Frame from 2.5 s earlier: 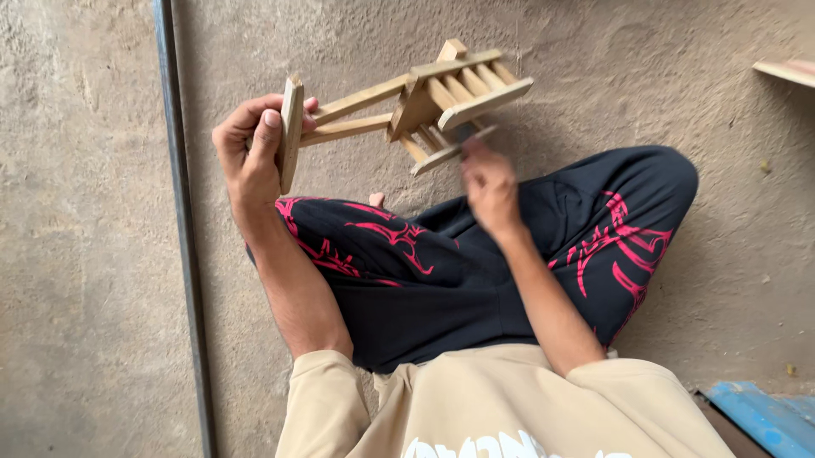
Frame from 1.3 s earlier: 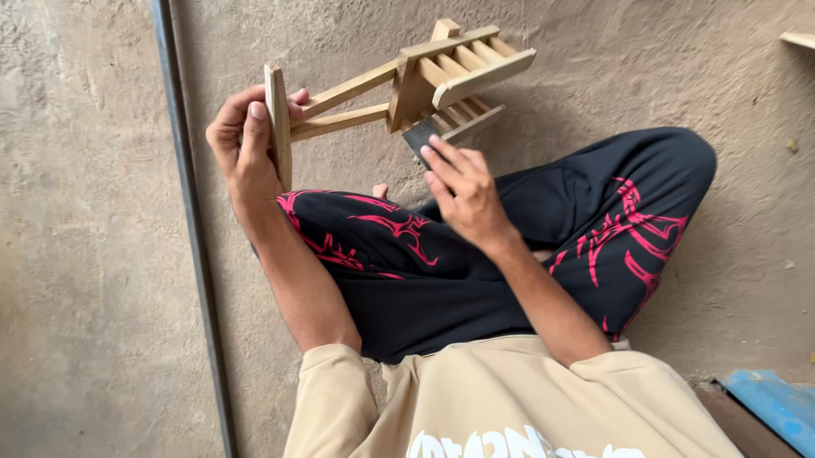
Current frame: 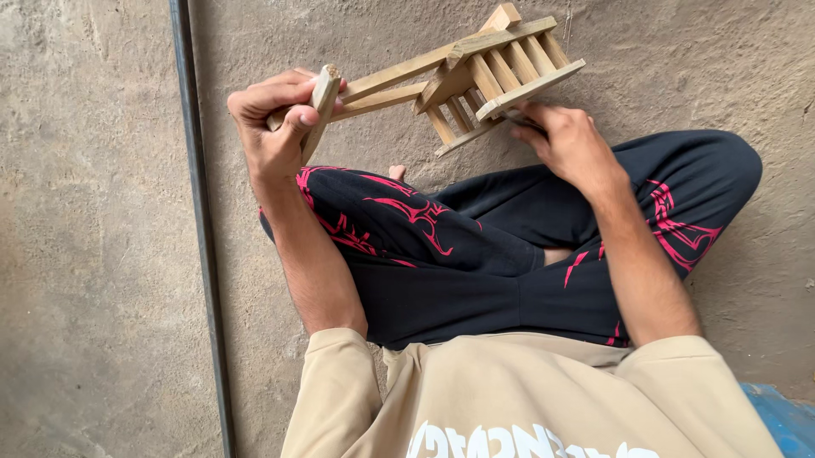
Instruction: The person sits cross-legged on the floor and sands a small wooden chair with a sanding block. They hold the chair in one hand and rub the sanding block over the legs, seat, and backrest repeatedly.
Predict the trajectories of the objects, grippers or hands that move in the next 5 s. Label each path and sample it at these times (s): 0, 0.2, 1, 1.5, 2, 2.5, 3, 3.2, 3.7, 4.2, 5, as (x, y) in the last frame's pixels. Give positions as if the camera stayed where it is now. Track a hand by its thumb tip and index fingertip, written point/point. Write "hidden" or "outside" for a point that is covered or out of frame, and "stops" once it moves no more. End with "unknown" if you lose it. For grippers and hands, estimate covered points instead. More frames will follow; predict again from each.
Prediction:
small wooden chair-like model with slatted sides: (439, 84) (437, 85) (430, 87) (430, 92) (431, 85) (429, 88) (438, 92) (436, 93) (444, 89) (443, 73) (420, 78)
dark gray sanding block: (520, 118) (515, 117) (463, 134) (480, 136) (455, 147) (468, 143) (494, 133) (507, 125) (491, 133) (481, 133) (504, 116)
left hand: (318, 119)/(322, 88) (321, 119)/(322, 88) (319, 112)/(323, 86) (321, 112)/(325, 86) (314, 112)/(321, 90) (315, 107)/(323, 88) (314, 112)/(319, 87) (303, 110)/(309, 87) (298, 117)/(309, 89) (300, 69)/(305, 28) (306, 38)/(338, 62)
right hand: (517, 134)/(514, 116) (526, 133)/(510, 119) (500, 143)/(479, 134) (492, 140)/(473, 134) (481, 155)/(456, 144) (488, 149)/(465, 139) (503, 142)/(479, 126) (523, 129)/(504, 116) (520, 148)/(491, 130) (481, 153)/(456, 148) (492, 153)/(474, 143)

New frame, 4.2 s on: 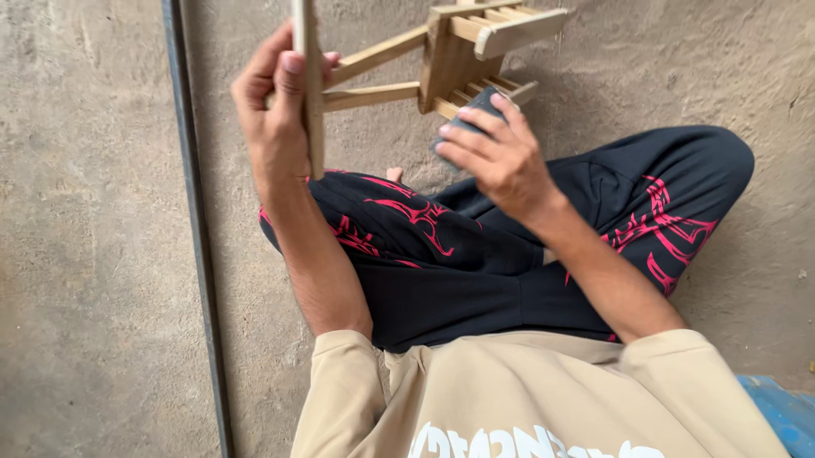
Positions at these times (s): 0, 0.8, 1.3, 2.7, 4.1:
small wooden chair-like model with slatted sides: (436, 61) (415, 62) (410, 58) stops
dark gray sanding block: (471, 123) (492, 108) (488, 122) (501, 83) (482, 77)
left hand: (297, 56)/(301, 18) (305, 21)/(334, 49) (290, 27)/(322, 54) (312, 67)/(300, 2) (318, 58)/outside
right hand: (471, 144)/(448, 139) (481, 145)/(464, 134) (482, 131)/(472, 109) (496, 107)/(493, 68) (493, 104)/(470, 68)

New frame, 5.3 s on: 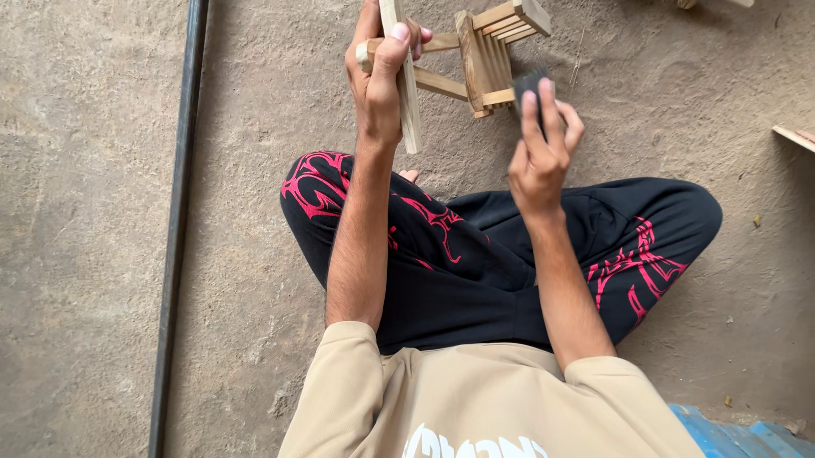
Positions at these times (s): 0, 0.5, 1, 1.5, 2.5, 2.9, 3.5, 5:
small wooden chair-like model with slatted sides: (470, 64) (476, 67) (480, 64) (482, 69) (489, 64) (491, 59) (493, 67) (484, 76)
dark gray sanding block: (532, 100) (524, 93) (535, 99) (540, 97) (540, 95) (537, 85) (554, 91) (541, 124)
left hand: (400, 38)/outside (400, 37)/outside (387, 44)/outside (392, 52)/outside (378, 54)/outside (372, 49)/outside (373, 57)/outside (369, 60)/outside
right hand: (529, 138)/(524, 100) (526, 134)/(520, 104) (515, 144)/(533, 106) (526, 139)/(548, 96) (540, 129)/(554, 87) (545, 134)/(547, 94) (566, 104)/(548, 83) (542, 127)/(559, 89)

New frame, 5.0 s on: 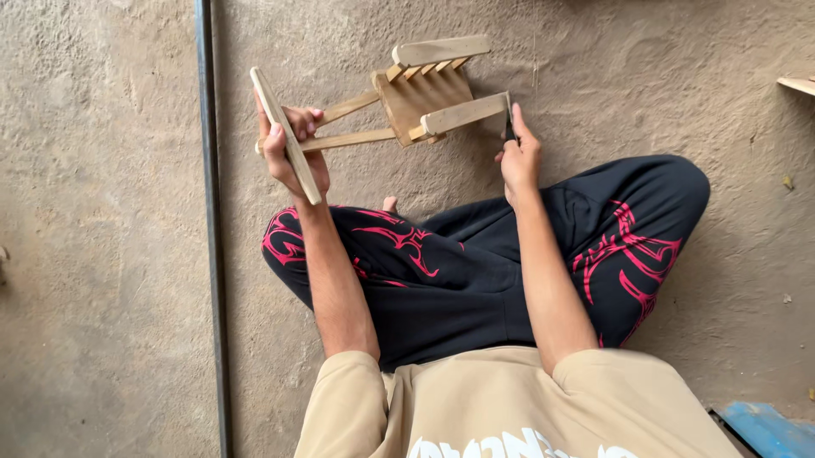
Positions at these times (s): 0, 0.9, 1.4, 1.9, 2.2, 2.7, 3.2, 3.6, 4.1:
dark gray sanding block: (509, 125) (505, 88) (499, 114) (502, 115) (505, 115) (479, 106) (481, 104) (428, 131) (517, 91)
right hand: (512, 127)/(518, 88) (520, 120)/(514, 79) (479, 126)/(510, 101) (472, 126)/(508, 100) (487, 126)/(524, 95) (518, 110)/(488, 93) (505, 106)/(471, 94) (467, 122)/(428, 119) (529, 110)/(508, 78)

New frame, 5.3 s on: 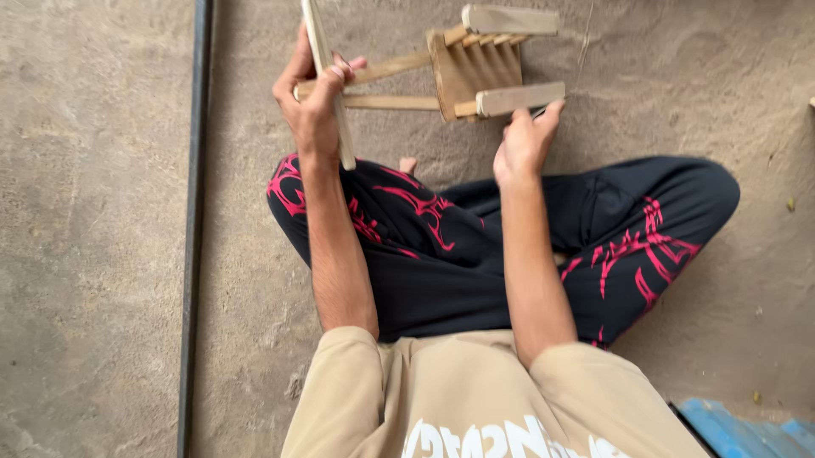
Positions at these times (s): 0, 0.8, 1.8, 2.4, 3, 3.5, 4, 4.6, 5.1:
small wooden chair-like model with slatted sides: (446, 74) (448, 70) (436, 73) (433, 68) (424, 70) (462, 70) (451, 71) (454, 68) (440, 63)
dark gray sanding block: (537, 113) (466, 129) (496, 107) (486, 83) (549, 93) (549, 88) (560, 137) (532, 101) (532, 107)
left hand: (332, 67)/(309, 10) (335, 60)/(337, 26) (338, 57)/(343, 53) (334, 52)/(343, 46) (318, 61)/(316, 21) (413, 23)/(410, 17) (403, 34)/outside (432, 41)/outside (423, 32)/outside
right hand: (508, 110)/(553, 84) (456, 142)/(496, 97) (493, 132)/(485, 101) (495, 114)/(480, 89) (548, 132)/(545, 97) (527, 132)/(541, 99) (541, 151)/(546, 127) (525, 131)/(520, 99) (525, 136)/(515, 107)

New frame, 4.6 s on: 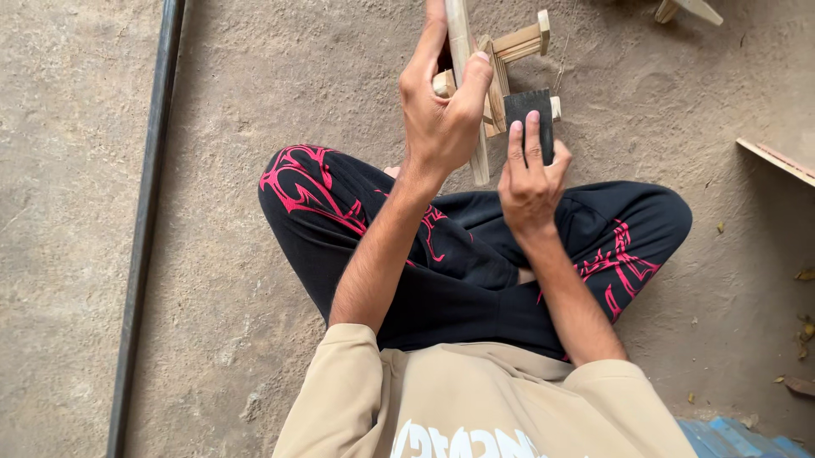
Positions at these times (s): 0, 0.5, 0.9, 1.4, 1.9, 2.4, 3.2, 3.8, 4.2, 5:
dark gray sanding block: (528, 125) (530, 130) (521, 104) (534, 163) (527, 106) (533, 118) (532, 111) (529, 127) (529, 146) (533, 115)
left hand: (477, 55)/outside (476, 45)/(466, 1) (478, 42)/(471, 20) (469, 49)/(467, 32) (474, 57)/outside (481, 67)/outside (476, 71)/outside (475, 65)/outside (473, 68)/outside (482, 60)/outside
right hand: (518, 152)/(520, 121) (519, 157)/(515, 128) (514, 140)/(510, 106) (526, 190)/(526, 166) (514, 141)/(513, 101) (511, 164)/(515, 119) (526, 160)/(523, 115) (519, 171)/(512, 116) (526, 183)/(516, 142) (531, 171)/(513, 129)

